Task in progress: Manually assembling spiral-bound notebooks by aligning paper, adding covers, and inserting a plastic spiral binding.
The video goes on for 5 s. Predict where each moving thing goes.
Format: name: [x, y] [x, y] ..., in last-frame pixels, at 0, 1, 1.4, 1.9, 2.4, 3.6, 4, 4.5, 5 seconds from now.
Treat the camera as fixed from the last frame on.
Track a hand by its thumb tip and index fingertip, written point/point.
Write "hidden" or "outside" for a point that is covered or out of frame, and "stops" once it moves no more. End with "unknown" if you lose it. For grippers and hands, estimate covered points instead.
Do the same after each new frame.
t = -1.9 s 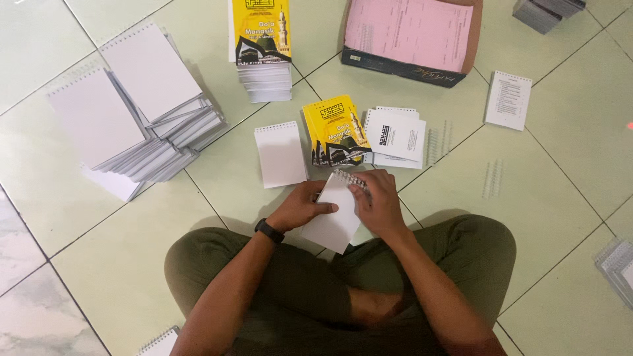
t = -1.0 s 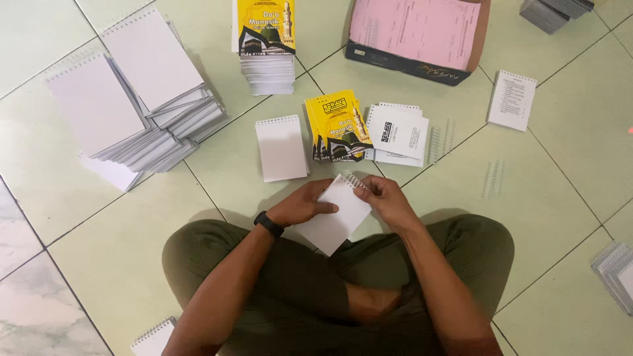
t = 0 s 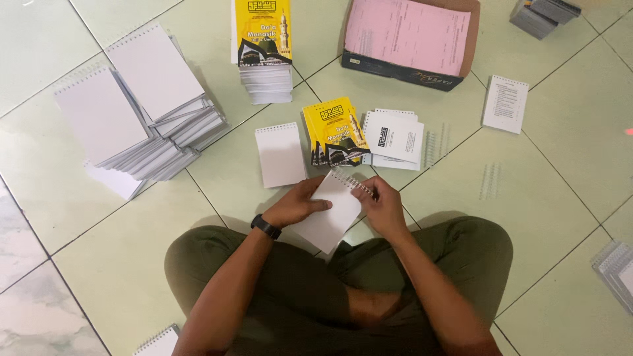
white notebook: [330, 213] [336, 224] [332, 223] [332, 226] [328, 222] [329, 218] stops
spiral binding coil: [353, 183] [360, 192] [357, 192] [358, 195] [353, 190] stops

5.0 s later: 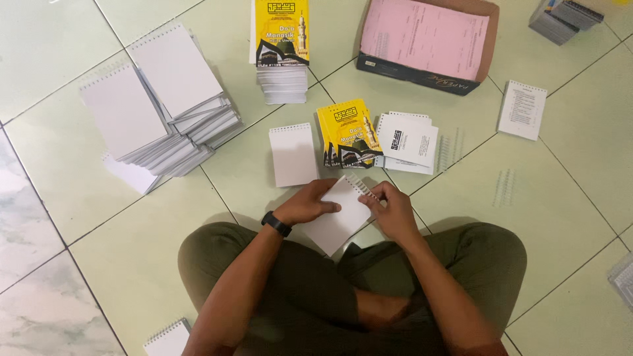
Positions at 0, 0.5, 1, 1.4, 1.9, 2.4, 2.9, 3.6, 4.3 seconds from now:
white notebook: [338, 217] [336, 213] [336, 216] [340, 222] [339, 224] [340, 229] [340, 227] stops
spiral binding coil: [363, 189] [361, 185] [362, 190] [363, 193] [363, 195] [367, 204] [367, 200] stops
left hand: [343, 206]/[350, 193] [344, 204]/[352, 190] [343, 207]/[348, 192] [345, 211]/[354, 195] [342, 213]/[355, 194] stops
right hand: [363, 198]/[371, 197] [363, 199]/[373, 199] [367, 207]/[375, 204] [367, 203]/[373, 203] [360, 204]/[367, 203] [357, 206]/[365, 206] [360, 202]/[360, 201] [363, 197]/[359, 199] [359, 202]/[360, 210]

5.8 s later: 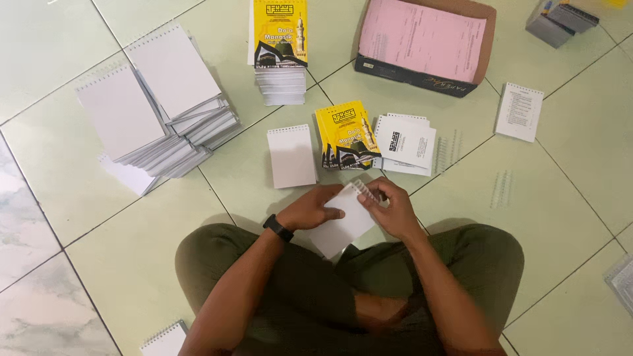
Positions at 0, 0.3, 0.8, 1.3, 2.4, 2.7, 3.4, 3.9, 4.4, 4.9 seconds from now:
white notebook: [340, 221] [341, 229] [347, 215] [365, 222] [362, 206] [361, 206] [354, 172] [261, 160] [118, 47] [44, 186]
spiral binding coil: [368, 192] [369, 206] [370, 191] [362, 187] [365, 171] [365, 171] [346, 140] [251, 118] outside [3, 167]
left hand: [345, 211]/[354, 193] [343, 221]/[356, 201] [349, 209]/[357, 194] [367, 214]/[364, 212] [353, 190]/[359, 190] [354, 189]/[360, 189] [334, 181]/[338, 165] [247, 151]/[239, 160] [85, 32]/[78, 40] [7, 188]/[8, 196]
right hand: [358, 197]/[362, 197] [356, 202]/[360, 200] [377, 197]/[365, 175] [373, 205]/[381, 187] [372, 190]/[389, 179] [372, 189]/[388, 178] [357, 197]/[369, 187] [349, 219]/[346, 211] [334, 228]/[329, 225] [331, 232]/[328, 227]

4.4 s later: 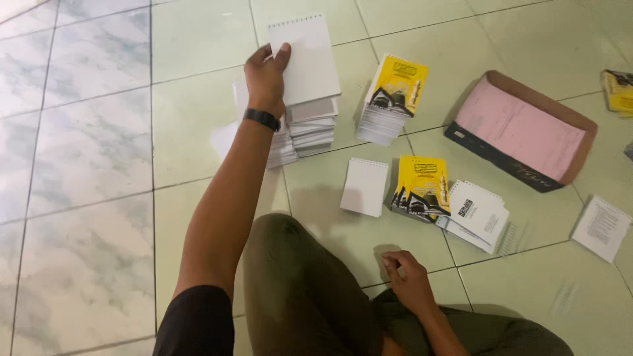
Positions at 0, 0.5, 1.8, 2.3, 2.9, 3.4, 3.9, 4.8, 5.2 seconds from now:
white notebook: [304, 59] [184, 135] [243, 163] stops
spiral binding coil: [295, 20] [166, 113] hidden hidden hidden hidden hidden hidden hidden
white page block with black logo: [479, 213] [479, 213] [479, 213] [479, 213] [471, 208] [487, 236] [420, 242] [390, 151] [378, 152]
yellow front cover: [425, 186] [425, 186] [425, 186] [425, 186] [425, 186] [425, 186] [425, 186] [423, 184] [436, 176]
left hand: [287, 44]/[270, 47] [162, 127]/[156, 133] [253, 152]/[245, 136] [228, 146]/[225, 139] [375, 210]/[377, 209] [449, 266]/[434, 218] [410, 242]/[416, 233] [388, 151]/[384, 135] [376, 152]/[372, 142]
right hand: [387, 262]/[382, 259] [381, 266]/[378, 261] [369, 271]/[368, 263] [492, 233]/[494, 227] [492, 217]/[496, 200] [495, 256]/[508, 241] [429, 257]/[429, 247] [434, 205]/[449, 208] [449, 197]/[449, 195]

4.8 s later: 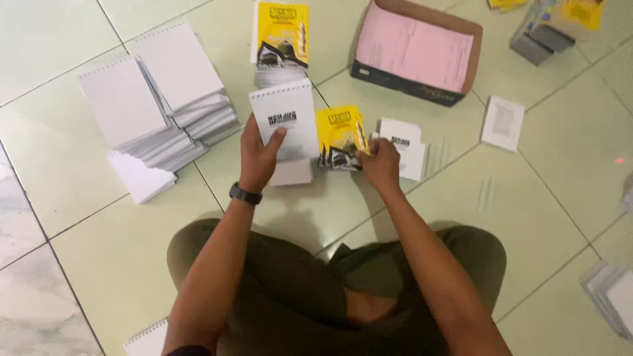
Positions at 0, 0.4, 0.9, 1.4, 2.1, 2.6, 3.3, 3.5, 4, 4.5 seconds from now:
white page block with black logo: [285, 121] [278, 122] [269, 129] [252, 121] [234, 117] [295, 153] [349, 182] [346, 193] stops
yellow front cover: [343, 136] [350, 125] [275, 124] [261, 117] [244, 113] [294, 149] hidden hidden hidden hidden
white back cover: [290, 170] [290, 170] [290, 170] [287, 165] [294, 177] [315, 144] hidden hidden hidden hidden
left hand: [282, 121]/[274, 104] [276, 124]/[269, 113] [260, 122]/[260, 117] [245, 116]/[243, 110] [223, 115]/[220, 107] [280, 131]/[287, 122] [330, 192]/[327, 176] [331, 198]/[327, 184] [339, 187]/[333, 185] [348, 194]/[328, 186]
right hand: [357, 155]/[371, 153] [367, 143]/[366, 142] [308, 153]/[320, 146] [299, 185]/[289, 177] [313, 182]/[309, 183] [340, 176]/[306, 164] [360, 195]/[360, 184] [351, 206]/[354, 193] [349, 201]/[353, 192] [344, 203]/[348, 195]

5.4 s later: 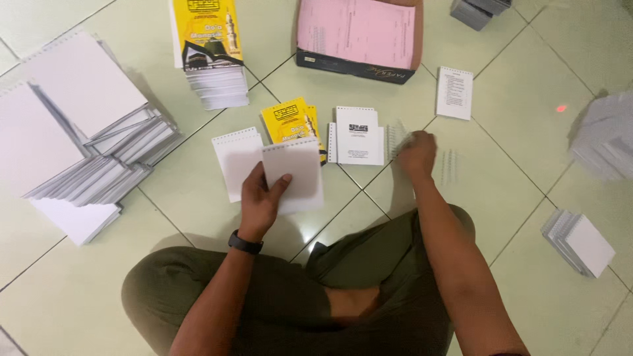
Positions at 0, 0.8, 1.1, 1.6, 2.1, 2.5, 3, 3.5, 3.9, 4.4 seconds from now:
white page block with black logo: [294, 176] [313, 200] [311, 204] [318, 211] [319, 219] [319, 220] stops
spiral binding coil: [405, 144] [351, 157] [320, 166] [329, 173] [337, 182] [338, 181] [335, 177] stops
left hand: [292, 175]/[287, 172] [306, 194]/[307, 184] [309, 196]/[311, 186] [314, 206]/[318, 197] [314, 212]/[319, 201] [314, 212]/[321, 199] [315, 211]/[316, 203] [313, 215]/[318, 192] stops
right hand: [408, 145]/[414, 137] [327, 163]/[334, 146] [306, 172]/[312, 159] [314, 192]/[323, 172] [317, 183]/[318, 178] [319, 179]/[319, 177] [318, 183]/[322, 177] [318, 178]/[321, 180] [320, 185]/[329, 183] [321, 189]/[334, 187]

